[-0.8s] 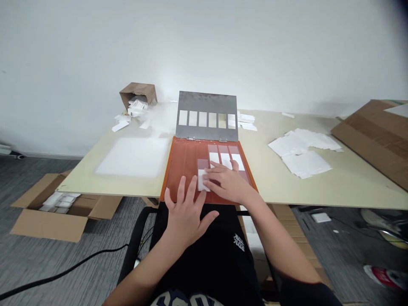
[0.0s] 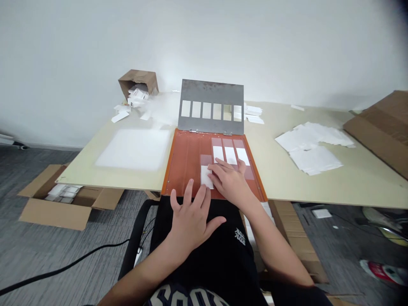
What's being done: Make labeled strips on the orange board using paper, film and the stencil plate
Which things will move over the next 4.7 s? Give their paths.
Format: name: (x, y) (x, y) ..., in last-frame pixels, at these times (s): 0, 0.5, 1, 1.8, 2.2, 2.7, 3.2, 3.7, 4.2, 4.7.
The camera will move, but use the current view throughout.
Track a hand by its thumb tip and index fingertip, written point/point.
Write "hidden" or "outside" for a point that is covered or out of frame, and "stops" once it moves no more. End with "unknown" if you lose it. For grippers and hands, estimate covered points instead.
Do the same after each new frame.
right hand: (212, 173)/(207, 171) (211, 173)/(206, 172) (211, 173)/(206, 171) (211, 171)/(206, 173) (219, 164)/(208, 165) (212, 161)/(203, 160) (210, 168)/(208, 172) (212, 176)/(205, 179) stops

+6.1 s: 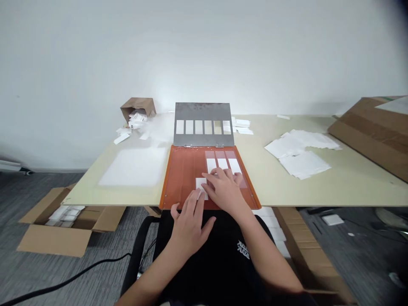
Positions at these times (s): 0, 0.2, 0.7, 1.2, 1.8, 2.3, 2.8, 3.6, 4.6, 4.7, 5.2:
white paper strip with clear film: (201, 187) (201, 187) (199, 184) (285, 166) (294, 161) hidden hidden hidden hidden hidden hidden
white paper strip with clear film: (211, 164) (211, 164) (211, 164) (211, 164) (211, 164) (211, 164) (211, 164) (212, 166) (211, 166) (211, 167) (214, 181)
left hand: (212, 215)/(205, 194) (209, 215)/(206, 200) (212, 219)/(205, 199) (213, 216)/(208, 196) (213, 216)/(211, 195) (217, 215)/(212, 196) (227, 206)/(219, 190) (233, 196)/(219, 177) (236, 194)/(218, 175) (237, 195)/(219, 176) (246, 223)/(222, 195)
right hand: (205, 183)/(203, 178) (202, 179)/(205, 180) (202, 182)/(198, 173) (284, 161)/(284, 159) (299, 166)/(296, 165) (287, 162)/(286, 158) (219, 164)/(215, 167) (225, 165)/(214, 172) (214, 165)/(211, 165) (214, 165)/(211, 166) (218, 180)/(214, 183)

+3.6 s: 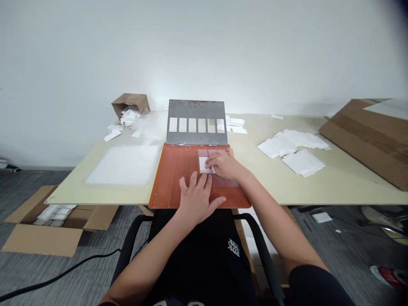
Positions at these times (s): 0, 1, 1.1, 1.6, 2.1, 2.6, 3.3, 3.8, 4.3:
white paper strip with clear film: (204, 165) (203, 165) (203, 166) (204, 180) stops
left hand: (223, 195)/(211, 177) (226, 194)/(209, 174) (226, 195)/(210, 176) (234, 222)/(212, 194) (233, 223)/(213, 193) (233, 223)/(214, 195) (234, 224)/(213, 191) stops
right hand: (217, 164)/(206, 171) (206, 164)/(204, 164) (206, 164)/(204, 165) (209, 179)/(206, 183) (209, 179)/(205, 181) (209, 165)/(205, 164) (210, 173)/(207, 176) (212, 179)/(207, 183) (214, 179)/(210, 185)

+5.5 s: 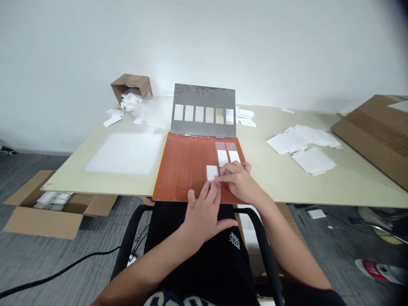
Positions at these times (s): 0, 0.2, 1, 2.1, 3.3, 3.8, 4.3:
white paper strip with clear film: (212, 173) (212, 172) (222, 167) hidden hidden hidden hidden
left hand: (239, 222)/(219, 186) (239, 222)/(219, 185) (238, 218)/(226, 186) (241, 198)/(229, 182) (239, 182)/(226, 165) (239, 181)/(225, 167) (245, 184)/(228, 170)
right hand: (230, 175)/(213, 182) (235, 175)/(215, 179) (225, 159)/(220, 157) (234, 159)/(223, 164) (228, 161)/(222, 157) (226, 156)/(227, 159) (226, 155)/(227, 159)

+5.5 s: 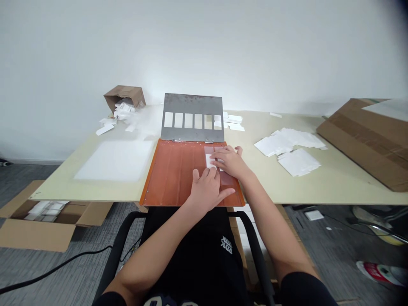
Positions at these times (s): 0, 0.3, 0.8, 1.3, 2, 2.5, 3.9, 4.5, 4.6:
white paper strip with clear film: (210, 161) (210, 161) (211, 172) (213, 178) stops
left hand: (234, 188)/(218, 174) (234, 188)/(218, 174) (242, 209)/(220, 188) (241, 222)/(222, 192) (242, 221)/(222, 192) (242, 222)/(222, 192) (241, 220)/(222, 192) (239, 217)/(223, 190) (239, 217)/(223, 190)
right hand: (212, 159)/(211, 160) (212, 159)/(212, 162) (214, 171)/(214, 174) (215, 178)/(215, 179) (214, 179)/(215, 178) (215, 179)/(215, 178) (216, 178)/(215, 179) (213, 164)/(212, 166) (214, 165)/(212, 166)

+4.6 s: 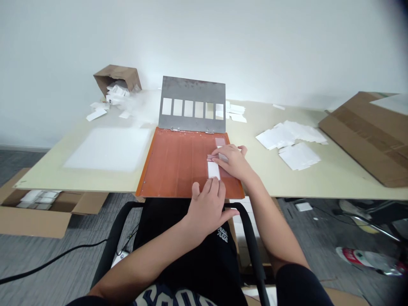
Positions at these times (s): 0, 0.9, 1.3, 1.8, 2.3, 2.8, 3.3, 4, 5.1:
right hand: (214, 156)/(212, 157) (220, 169)/(216, 173) (221, 170)/(211, 172) (221, 171)/(212, 173) (222, 172)/(212, 176) (224, 172)/(210, 174) (227, 174)/(208, 176) (226, 171)/(220, 169) (221, 167)/(217, 169)

